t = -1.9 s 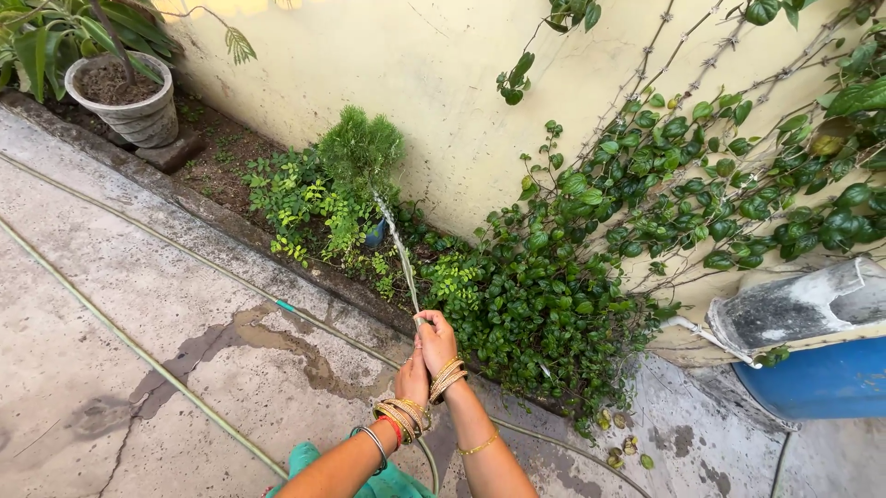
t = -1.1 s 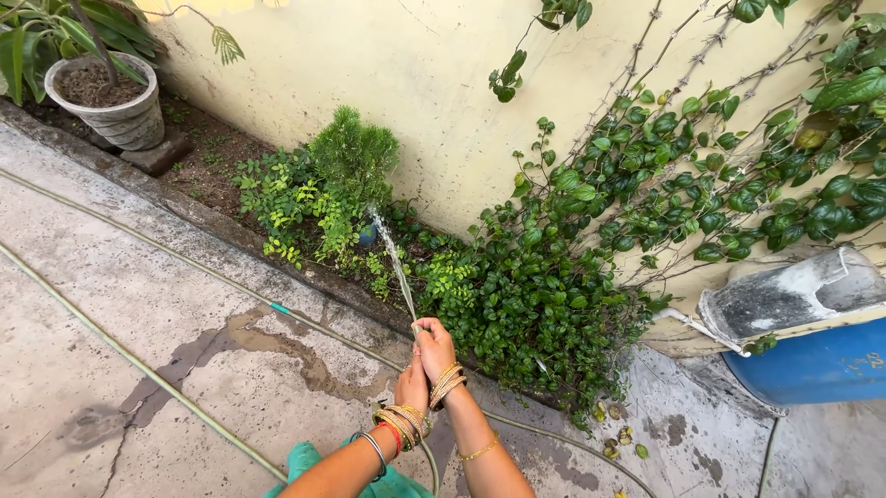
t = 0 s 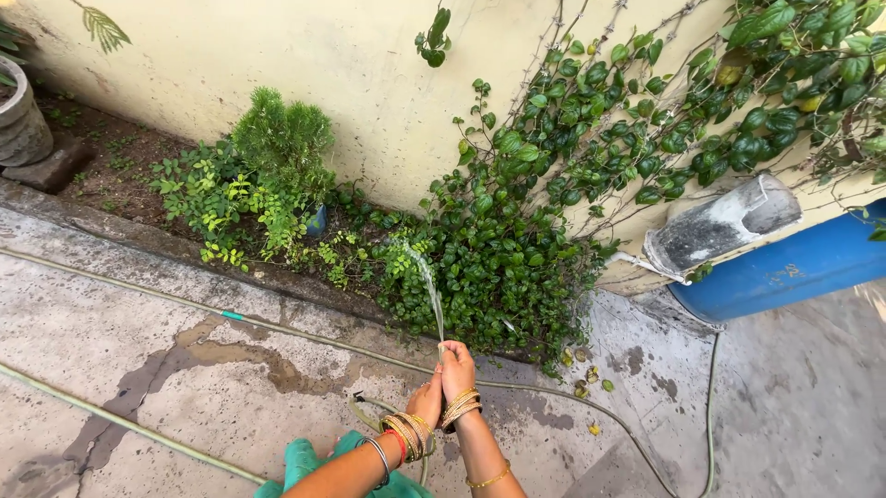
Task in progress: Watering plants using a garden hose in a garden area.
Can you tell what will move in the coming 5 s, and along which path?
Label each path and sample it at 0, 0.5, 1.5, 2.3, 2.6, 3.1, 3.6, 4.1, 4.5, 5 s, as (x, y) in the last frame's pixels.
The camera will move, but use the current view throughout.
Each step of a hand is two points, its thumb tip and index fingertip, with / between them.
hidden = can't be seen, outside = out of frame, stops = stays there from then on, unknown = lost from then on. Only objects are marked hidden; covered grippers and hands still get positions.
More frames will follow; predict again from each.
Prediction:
green garden hose: (442, 353) (441, 351) (452, 385) (430, 406) (436, 401) (438, 389) (435, 383) (419, 369) (402, 364) (414, 319)
left hand: (435, 366)/(440, 390) (434, 367)/(441, 387) (444, 400)/(447, 436) (424, 421)/(428, 461) (432, 413)/(436, 454) (433, 402)/(436, 438) (426, 394)/(426, 427) (369, 334)/(361, 338) (388, 292)/(379, 278) (410, 237)/(409, 219)
right hand: (443, 348)/(440, 346) (443, 347)/(439, 344) (455, 383)/(452, 380) (434, 404)/(429, 400) (440, 398)/(436, 395) (441, 385)/(438, 382) (437, 378)/(434, 377) (421, 365)/(418, 362) (405, 367)/(403, 359) (416, 321)/(414, 316)

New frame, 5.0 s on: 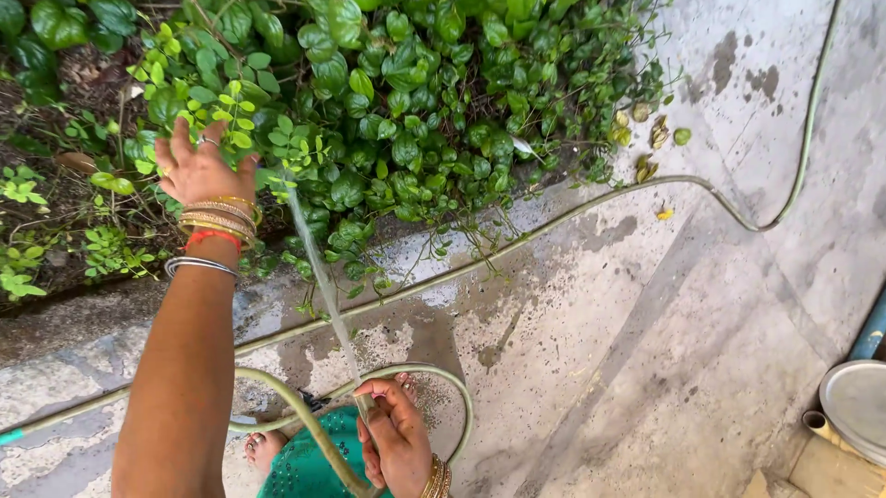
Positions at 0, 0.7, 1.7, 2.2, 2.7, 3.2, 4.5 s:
green garden hose: (365, 408) (355, 431) (370, 424) outside outside outside outside
left hand: (253, 166)/(219, 125) (213, 107)/(196, 101) (250, 128)/(241, 114) (280, 293)/(286, 285) (210, 362)/(221, 339) outside outside
right hand: (372, 411)/(360, 397) (359, 439)/(348, 421) (373, 429)/(362, 414) outside outside outside outside

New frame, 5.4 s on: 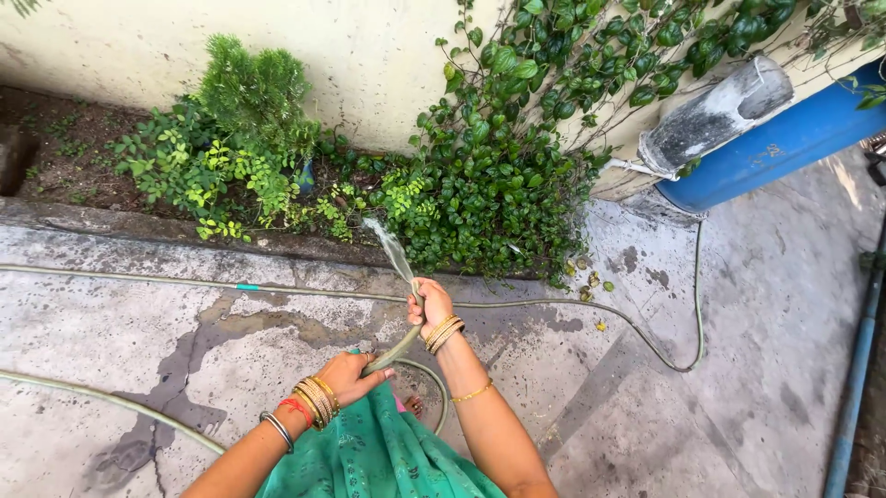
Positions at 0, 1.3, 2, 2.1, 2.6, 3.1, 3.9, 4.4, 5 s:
green garden hose: (419, 307) (406, 298) (435, 305) (438, 305) (432, 302) (479, 319) (506, 327) (504, 321) (528, 341)
left hand: (390, 376)/(376, 372) (408, 367)/(377, 386) (431, 371)/(399, 387) (435, 371)/(402, 388) (435, 371)/(403, 390) (473, 388)/(436, 399) (489, 397)/(452, 404) (488, 394)/(450, 403) (501, 408)/(463, 413)
right hand: (420, 291)/(416, 280) (403, 283)/(395, 275) (433, 291)/(425, 282) (436, 292)/(428, 283) (429, 290)/(420, 281) (479, 308)/(473, 298) (509, 316)/(506, 307) (508, 311)/(505, 303) (531, 333)/(530, 323)

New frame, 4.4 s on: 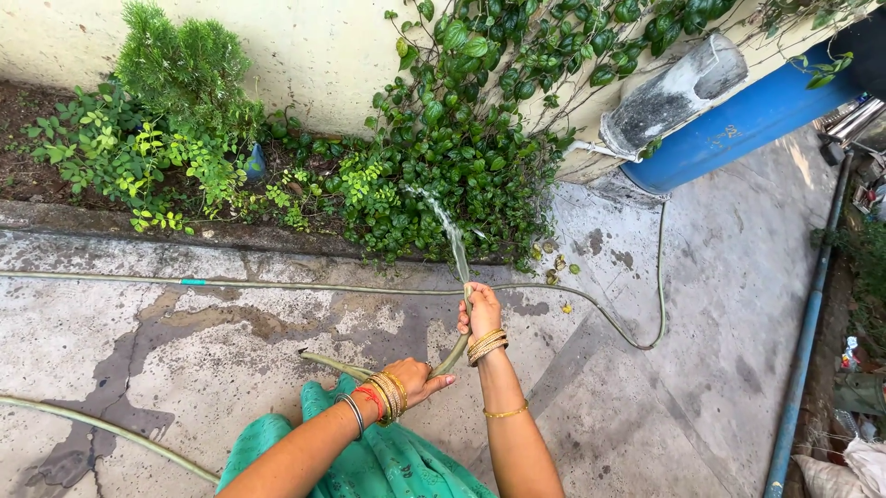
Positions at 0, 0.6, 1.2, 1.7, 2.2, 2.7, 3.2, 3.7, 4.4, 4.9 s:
green garden hose: (468, 304) (493, 323) (495, 330) (493, 328) (476, 310) (467, 301) (457, 294) (433, 285) (401, 291) (406, 295)
left hand: (453, 380)/(417, 391) (467, 393)/(431, 401) (468, 398)/(428, 405) (467, 394)/(429, 401) (455, 381)/(417, 392) (449, 378)/(412, 390) (444, 375)/(407, 389) (428, 368)/(394, 383) (413, 371)/(381, 390) (418, 378)/(386, 397)
right hand: (472, 295)/(469, 286) (496, 315)/(495, 305) (498, 324)/(497, 314) (497, 320)/(497, 311) (481, 302)/(479, 293) (470, 292)/(468, 283) (461, 286)/(458, 277) (435, 277)/(431, 268) (402, 278)/(395, 271) (407, 286)/(400, 279)

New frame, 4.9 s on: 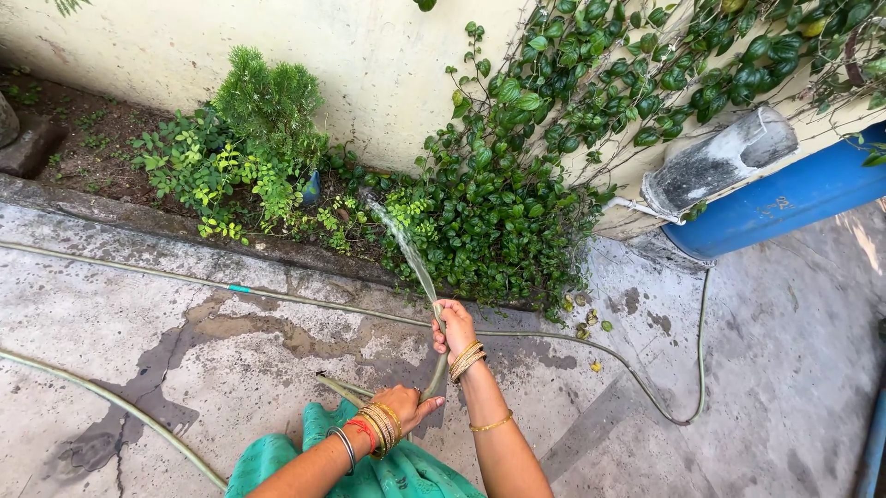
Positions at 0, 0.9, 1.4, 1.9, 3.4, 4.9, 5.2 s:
green garden hose: (440, 321) (440, 327) (443, 337) (430, 332) (444, 335) (474, 367) (477, 365)
left hand: (442, 402)/(408, 417) (444, 407)/(409, 422) (450, 419)/(415, 433) (446, 414)/(413, 429) (449, 417)/(415, 427) (467, 434)/(441, 435) (468, 430)/(442, 432)
right hand: (442, 313)/(437, 305) (442, 320)/(437, 311) (446, 330)/(441, 322) (430, 324)/(424, 318) (446, 329)/(441, 320) (476, 359)/(473, 350) (480, 356)/(477, 347)

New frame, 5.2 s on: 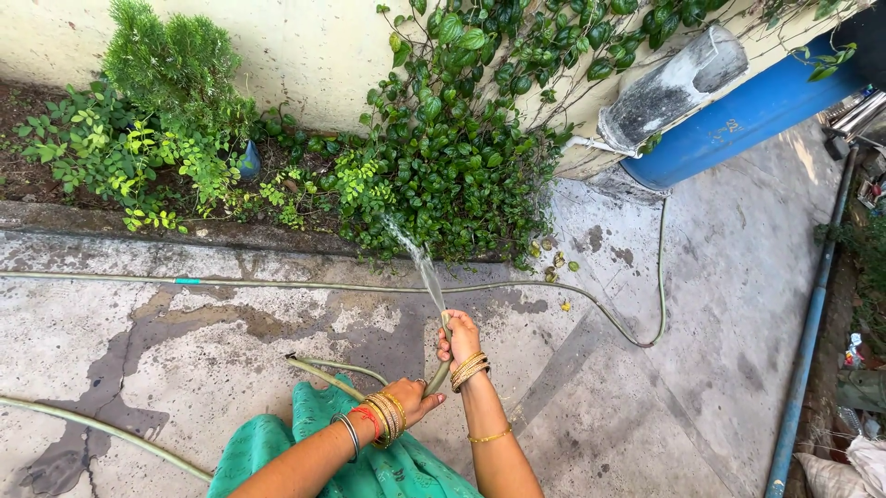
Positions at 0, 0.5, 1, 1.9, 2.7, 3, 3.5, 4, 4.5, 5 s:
green garden hose: (447, 332) (448, 325) (443, 323) (441, 323) (437, 324) (430, 328) (419, 332) (417, 329) (499, 350) (508, 357)
left hand: (444, 398)/(419, 402) (442, 391)/(415, 398) (439, 391)/(413, 397) (438, 391)/(412, 398) (435, 394)/(409, 400) (432, 397)/(408, 404) (428, 401)/(403, 410) (429, 400)/(403, 409) (482, 411)/(461, 418) (485, 413)/(473, 428)
right hand: (450, 323)/(445, 314) (452, 316)/(449, 307) (447, 315)/(443, 306) (444, 314)/(440, 306) (439, 315)/(436, 307) (433, 321)/(430, 313) (421, 325)/(416, 317) (419, 322)/(414, 315) (503, 344)/(502, 334) (513, 352)/(511, 340)

